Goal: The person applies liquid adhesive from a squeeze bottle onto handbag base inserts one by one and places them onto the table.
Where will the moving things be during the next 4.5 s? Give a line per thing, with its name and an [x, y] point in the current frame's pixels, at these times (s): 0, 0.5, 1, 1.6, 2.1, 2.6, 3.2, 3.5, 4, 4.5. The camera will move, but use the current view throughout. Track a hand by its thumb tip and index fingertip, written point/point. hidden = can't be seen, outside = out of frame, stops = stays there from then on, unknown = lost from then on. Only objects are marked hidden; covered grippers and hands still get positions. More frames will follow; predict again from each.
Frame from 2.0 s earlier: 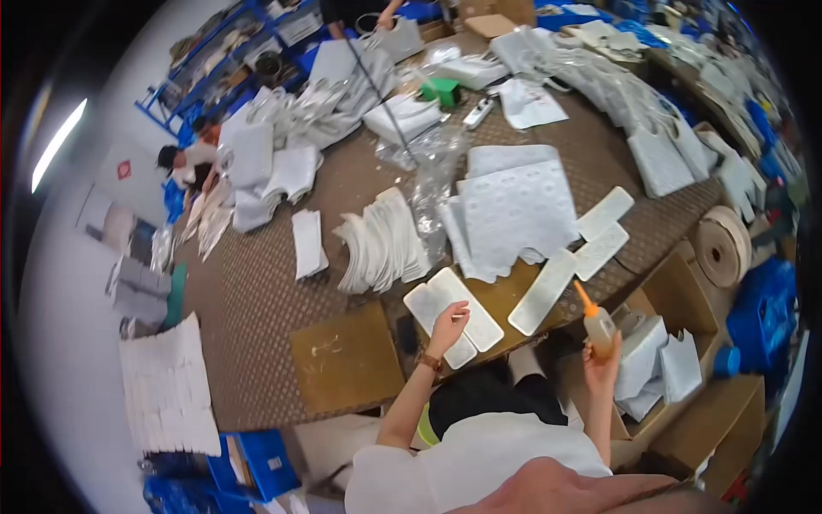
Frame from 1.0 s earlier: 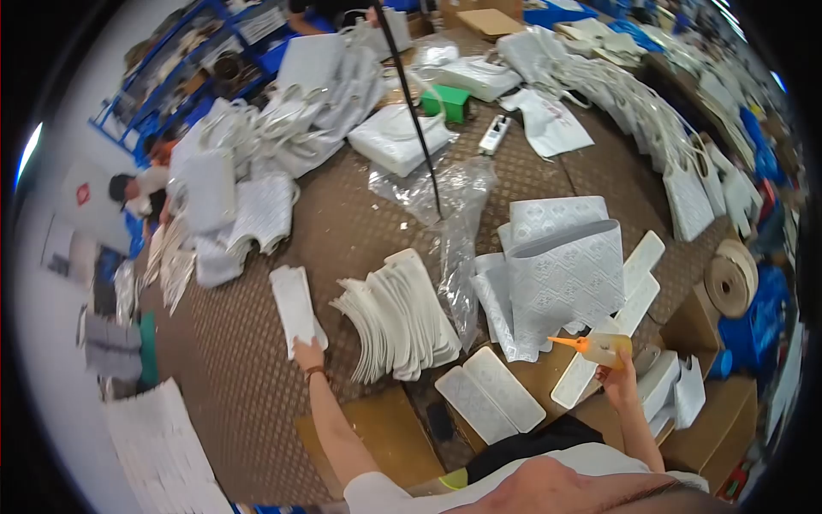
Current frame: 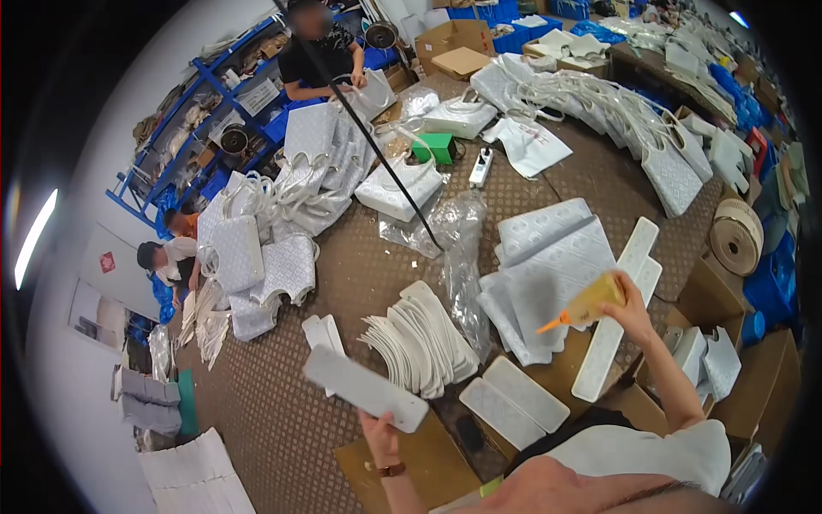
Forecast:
glue squeeze bottle with orange nozzle: [593, 301] [673, 282] [695, 256] [702, 255] [690, 256] [646, 369] [638, 358] [671, 254] [666, 314] [672, 323]
white base insert: [366, 388] [549, 387] [599, 406] [591, 409] [585, 404] [560, 383] [560, 374] [568, 376] [539, 359] [545, 244]
left hand: [386, 411]/[369, 394] [537, 421]/[511, 383] [582, 445]/[561, 397] [583, 451]/[556, 404] [583, 451]/[558, 403] [573, 431]/[543, 386] [571, 425]/[547, 382] [572, 418]/[558, 381] [543, 381]/[536, 357] [544, 300]/[536, 287]
right hand: [604, 306]/[607, 277] [701, 294]/[676, 244] [720, 261]/[700, 227] [722, 263]/[705, 225] [716, 261]/[689, 229] [668, 362]/[635, 331] [663, 343]/[639, 314] [696, 258]/[661, 240] [686, 300]/[660, 301] [690, 312]/[672, 314]

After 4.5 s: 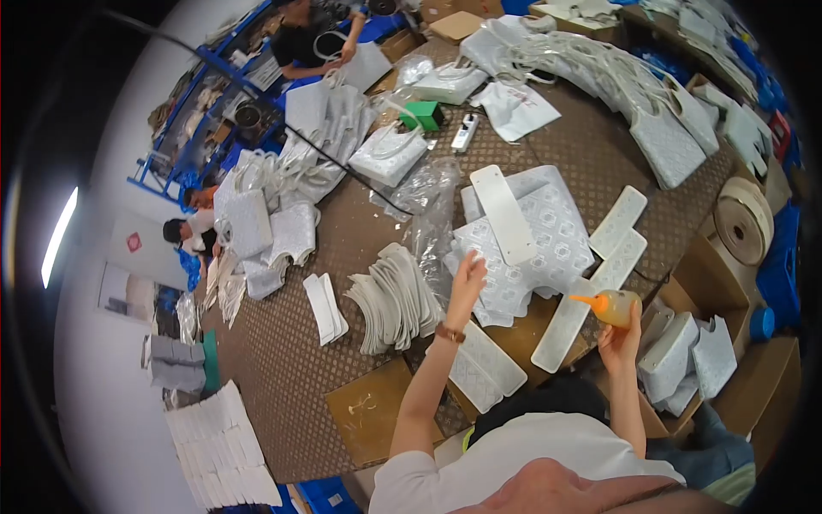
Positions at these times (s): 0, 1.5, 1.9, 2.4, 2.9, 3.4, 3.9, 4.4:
glue squeeze bottle with orange nozzle: [615, 307] [513, 293] [487, 300] [534, 288] [545, 264] [546, 302] [557, 247] [555, 230]
white base insert: hidden hidden hidden [360, 393] [449, 338] [460, 327] [465, 318] [472, 318]
small stack of white inserts: [325, 308] [316, 332] [357, 389] [368, 394] stops
left hand: [478, 266]/[476, 253] [341, 364]/[331, 350] [372, 403]/[349, 401] [350, 411]/[341, 412] [422, 389]/[413, 357] [439, 381]/[428, 345] [436, 375]/[431, 342] [438, 370]/[438, 339]
right hand: [639, 299]/[618, 297] [523, 280]/[506, 292] [497, 285]/[481, 300] [549, 276]/[536, 277] [556, 289]/[569, 222] [561, 307]/[555, 260] [582, 249]/[566, 216] [583, 229]/[562, 206]

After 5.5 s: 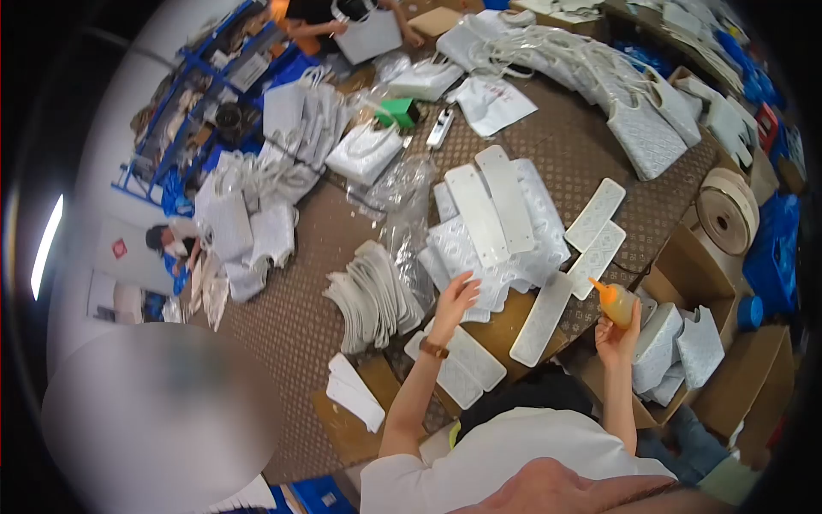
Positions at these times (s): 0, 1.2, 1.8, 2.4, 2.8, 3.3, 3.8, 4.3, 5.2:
glue squeeze bottle with orange nozzle: [618, 305] [527, 278] [524, 241] [534, 236] [523, 249] [581, 296] [643, 339] [622, 326] [509, 305]
white base insert: hidden [334, 399] [444, 337] [448, 328] [451, 326] [455, 318] [564, 292] [562, 305] [562, 305]
left hand: [472, 286]/[471, 273] [338, 407]/[332, 406] [411, 365]/[410, 340] [413, 360]/[412, 332] [414, 356]/[420, 330] [435, 335]/[439, 315] [550, 300]/[554, 289] [469, 345]/[465, 334] [368, 405]/[347, 408]
right hand: [639, 302]/[618, 298] [544, 266]/[522, 273] [537, 245]/[541, 221] [553, 246]/[540, 228] [544, 250]/[534, 233] [605, 290]/[581, 285] [664, 340]/[645, 331] [642, 323]/[617, 321] [523, 293]/[502, 301]

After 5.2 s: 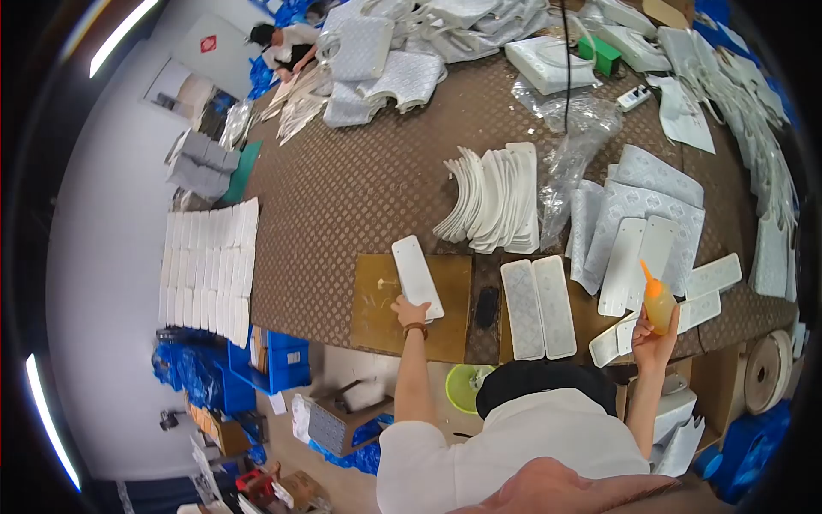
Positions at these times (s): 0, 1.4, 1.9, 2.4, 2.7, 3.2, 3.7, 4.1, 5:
glue squeeze bottle with orange nozzle: [659, 306] [736, 283] [712, 303] [668, 352] [720, 373] [714, 411] [699, 424] [700, 427] [705, 339]
white base insert: [416, 276] [610, 295] [612, 283] [604, 280] [642, 298] [644, 331] [659, 332] [702, 292] [708, 266]
left hand: [427, 302]/[402, 293] [572, 341]/[582, 304] [571, 325]/[583, 297] [575, 306]/[583, 287] [596, 327]/[626, 304] [627, 326]/[634, 317] [649, 334]/[654, 331] [698, 292]/[700, 292] [465, 321]/[455, 312]
right hand: [678, 305]/[655, 297] [752, 304]/[736, 267] [734, 320]/[722, 278] [692, 357]/[682, 324] [729, 383]/[722, 360] [720, 425]/[715, 404] [706, 435]/[703, 419] [705, 438]/[703, 421] [717, 344]/[701, 332]

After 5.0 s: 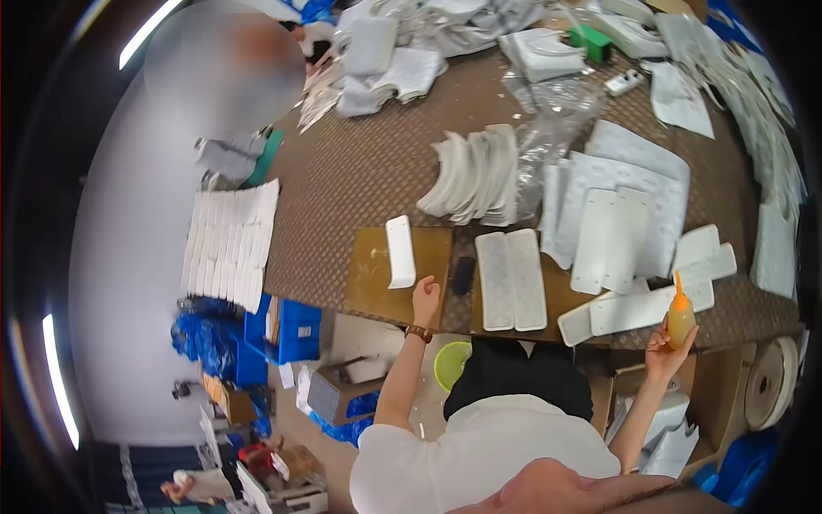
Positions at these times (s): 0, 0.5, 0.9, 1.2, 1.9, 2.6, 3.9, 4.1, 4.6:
glue squeeze bottle with orange nozzle: [681, 319] [566, 275] [529, 240] [509, 200] [495, 262] [560, 218] [590, 390] [571, 401] [561, 352]
white base insert: [401, 252] [402, 251] [409, 238] [418, 249] [432, 244] [457, 249] [542, 280] [559, 287] [559, 287]
left hand: [436, 285]/[430, 277] [402, 269]/[385, 266] [396, 263]/[399, 249] [387, 278]/[395, 247] [395, 275]/[404, 245] [406, 265]/[424, 245] [513, 290]/[523, 282] [506, 302]/[514, 295] [430, 217]/[425, 204]
right hand: [695, 326]/[676, 311] [589, 275]/[571, 269] [549, 237]/[548, 229] [510, 215]/[549, 179] [501, 259]/[516, 231] [582, 225]/[577, 203] [602, 405]/[591, 379] [582, 417]/[575, 390] [574, 365]/[562, 344]

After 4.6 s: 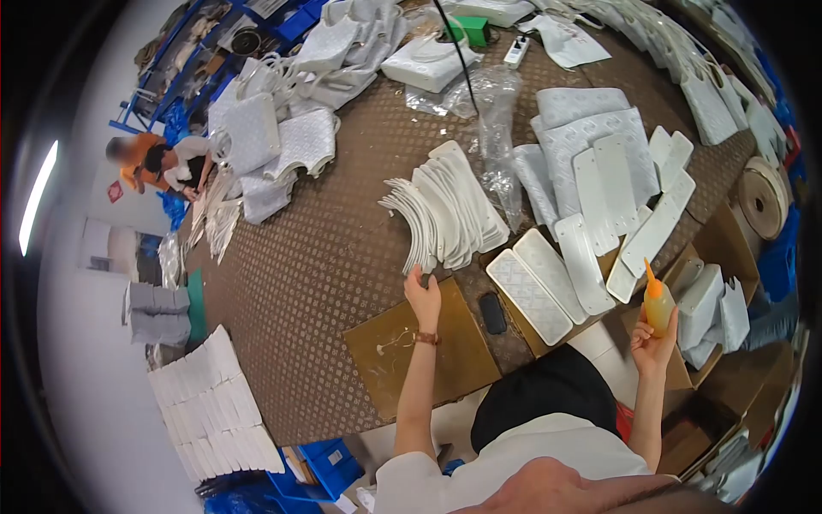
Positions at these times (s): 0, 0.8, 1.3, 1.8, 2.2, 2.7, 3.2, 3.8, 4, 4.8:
glue squeeze bottle with orange nozzle: [658, 306] [487, 160] [489, 154] [483, 203] [423, 292] [469, 322] [400, 360] [324, 406] [312, 402] [387, 485]
large stack of curved white inserts: [446, 209] [447, 210] [449, 210] [434, 234] [384, 296] [397, 334] [403, 339] stops
clear plastic bag: [498, 141] [498, 141] [498, 141] [498, 141] [498, 141] [498, 141] [498, 141] [493, 148] [490, 177] [488, 364]
left hand: [433, 276]/[418, 267] [437, 224]/[433, 229] [445, 227]/[446, 241] [438, 248]/[431, 252] [399, 312]/[385, 304] [407, 347]/[372, 341] [422, 350]/[405, 329] [351, 375]/[322, 370] [353, 372]/[320, 366] [377, 388]/[332, 370]
right hand: [677, 305]/[652, 300] [496, 174]/[489, 185] [500, 170]/[492, 183] [494, 199]/[466, 212] [447, 271]/[408, 281] [508, 295]/[474, 312] [431, 337]/[435, 345] [488, 201]/[490, 187] [491, 264]/[492, 249] [500, 469]/[485, 473]

